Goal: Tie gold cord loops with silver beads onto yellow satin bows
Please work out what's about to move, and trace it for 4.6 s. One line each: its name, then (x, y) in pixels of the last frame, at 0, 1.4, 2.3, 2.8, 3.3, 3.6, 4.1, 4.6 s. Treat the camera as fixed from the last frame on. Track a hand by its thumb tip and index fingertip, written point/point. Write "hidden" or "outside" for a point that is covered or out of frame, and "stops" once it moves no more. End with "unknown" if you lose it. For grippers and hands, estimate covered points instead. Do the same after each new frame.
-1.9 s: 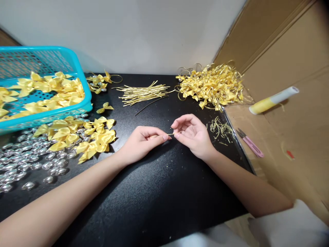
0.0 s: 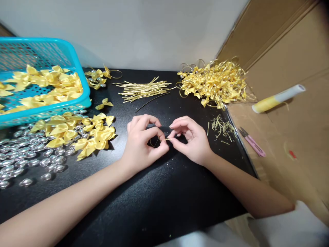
left hand: (164, 139)/(162, 143) (168, 138)/(165, 143) (168, 138)/(167, 142) (168, 138)/(166, 143) (166, 138)/(164, 144) (166, 138)/(164, 144) (166, 138)/(164, 143) (171, 141)/(171, 138)

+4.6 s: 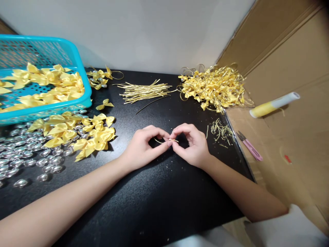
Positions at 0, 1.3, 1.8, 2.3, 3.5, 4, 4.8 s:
left hand: (171, 143)/(171, 141) (169, 142)/(168, 144) (168, 142)/(167, 145) (168, 142)/(167, 146) (166, 143)/(164, 149) (166, 143)/(165, 148) (174, 139)/(175, 139)
right hand: (173, 142)/(173, 136) (174, 139)/(174, 137) (177, 136)/(177, 134) (173, 140)/(174, 134) (176, 138)/(176, 132) (175, 139)/(175, 133) (176, 137)/(180, 134)

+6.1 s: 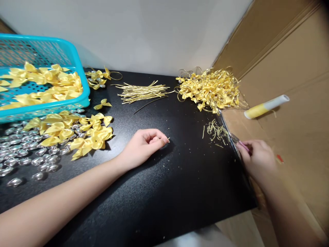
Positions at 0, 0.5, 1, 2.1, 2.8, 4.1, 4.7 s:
gold cord: (168, 139) (169, 139) (170, 141) (170, 143) (171, 142) (166, 143) (169, 155)
pink thread snips: (242, 145) (188, 141) (182, 149) (184, 149) (184, 148) (240, 136) (244, 143)
left hand: (168, 140)/(164, 146) (170, 140)/(165, 147) (171, 143)/(168, 150) (171, 144)/(169, 151) (171, 145)/(169, 151) (166, 141)/(163, 147) (175, 107)/(173, 115)
right hand: (238, 145)/(239, 146) (194, 142)/(190, 145) (180, 149)/(179, 150) (180, 150)/(180, 152) (182, 149)/(181, 152) (235, 137)/(238, 138) (182, 157)/(160, 171)

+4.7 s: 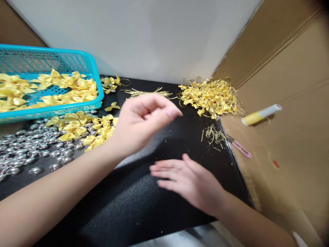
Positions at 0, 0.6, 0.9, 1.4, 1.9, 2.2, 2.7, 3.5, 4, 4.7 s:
gold cord: (170, 154) (172, 168) (186, 156) (187, 153) (186, 155) (186, 155) (184, 157) stops
yellow satin bow: hidden hidden hidden hidden (154, 124) (156, 124) (177, 142) (169, 144) (173, 147) (172, 142)
yellow satin bow: hidden hidden hidden hidden (152, 132) (163, 134) stops
thin sewing needle: hidden (179, 133) (201, 120) (197, 127) (180, 136) (180, 137) (179, 139) (178, 143) (180, 142) (184, 141)
left hand: (177, 111)/(175, 117) (196, 217)/(186, 215) (168, 193)/(177, 184) (116, 139)/(109, 145) (155, 125)/(152, 128) (161, 130)/(154, 125) (180, 149)/(175, 142) (173, 146)/(165, 147) (175, 152)/(174, 151) (172, 145)/(172, 140)
right hand: (182, 154)/(161, 166) (178, 136)/(179, 144) (200, 123)/(196, 130) (193, 131)/(191, 132) (179, 143)/(180, 142) (179, 141)/(180, 141) (178, 143)/(179, 144) (180, 147)/(180, 151) (179, 147)/(179, 148) (185, 144)/(185, 147)

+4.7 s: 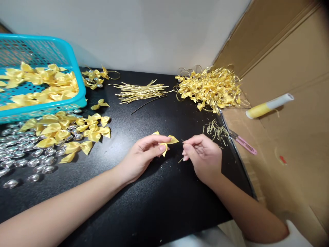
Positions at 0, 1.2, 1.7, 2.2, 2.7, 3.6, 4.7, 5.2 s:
gold cord: (181, 160) hidden (171, 149) (171, 149) (171, 148) hidden (179, 158) (203, 138)
yellow satin bow: (168, 143) (168, 145) (168, 144) (168, 144) (168, 144) (169, 147) (171, 150) (173, 154)
thin sewing needle: (182, 141) hidden hidden hidden hidden hidden hidden (258, 119)
left hand: (168, 147)/(169, 141) (168, 146)/(171, 139) (167, 149)/(171, 138) (166, 149)/(171, 137) (166, 148)/(171, 137) (169, 151)/(172, 140) (173, 153)/(178, 145) (173, 157)/(182, 152)
right hand: (183, 144)/(183, 148) (177, 154)/(180, 165) (175, 152)/(181, 165) (175, 152)/(179, 164) (175, 151)/(177, 164) (173, 150)/(171, 161) (183, 145)/(180, 152) (246, 119)/(248, 116)

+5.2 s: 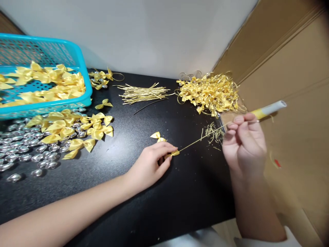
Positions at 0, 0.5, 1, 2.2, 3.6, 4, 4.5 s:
gold cord: (202, 139) (194, 141) (193, 143) (183, 145) (177, 143) (167, 137) (151, 128)
yellow satin bow: (174, 154) (170, 145) (170, 145) (170, 145) (170, 145) (170, 145) (172, 152)
yellow satin bow: (158, 137) (130, 131) (121, 132) stops
silver bead: hidden hidden hidden (130, 142) (167, 149) (169, 153) (171, 148)
left hand: (172, 157)/(182, 152) (162, 148)/(150, 134) (67, 139)/(69, 133) (125, 145)/(122, 136) (168, 151)/(168, 145) (169, 154)/(170, 154) (136, 109)/(126, 111)
right hand: (241, 122)/(244, 120) (234, 125)/(233, 121) (231, 124)/(225, 123) (193, 136)/(189, 137) (166, 154)/(169, 158) (164, 161)/(167, 148) (168, 150)/(167, 146)

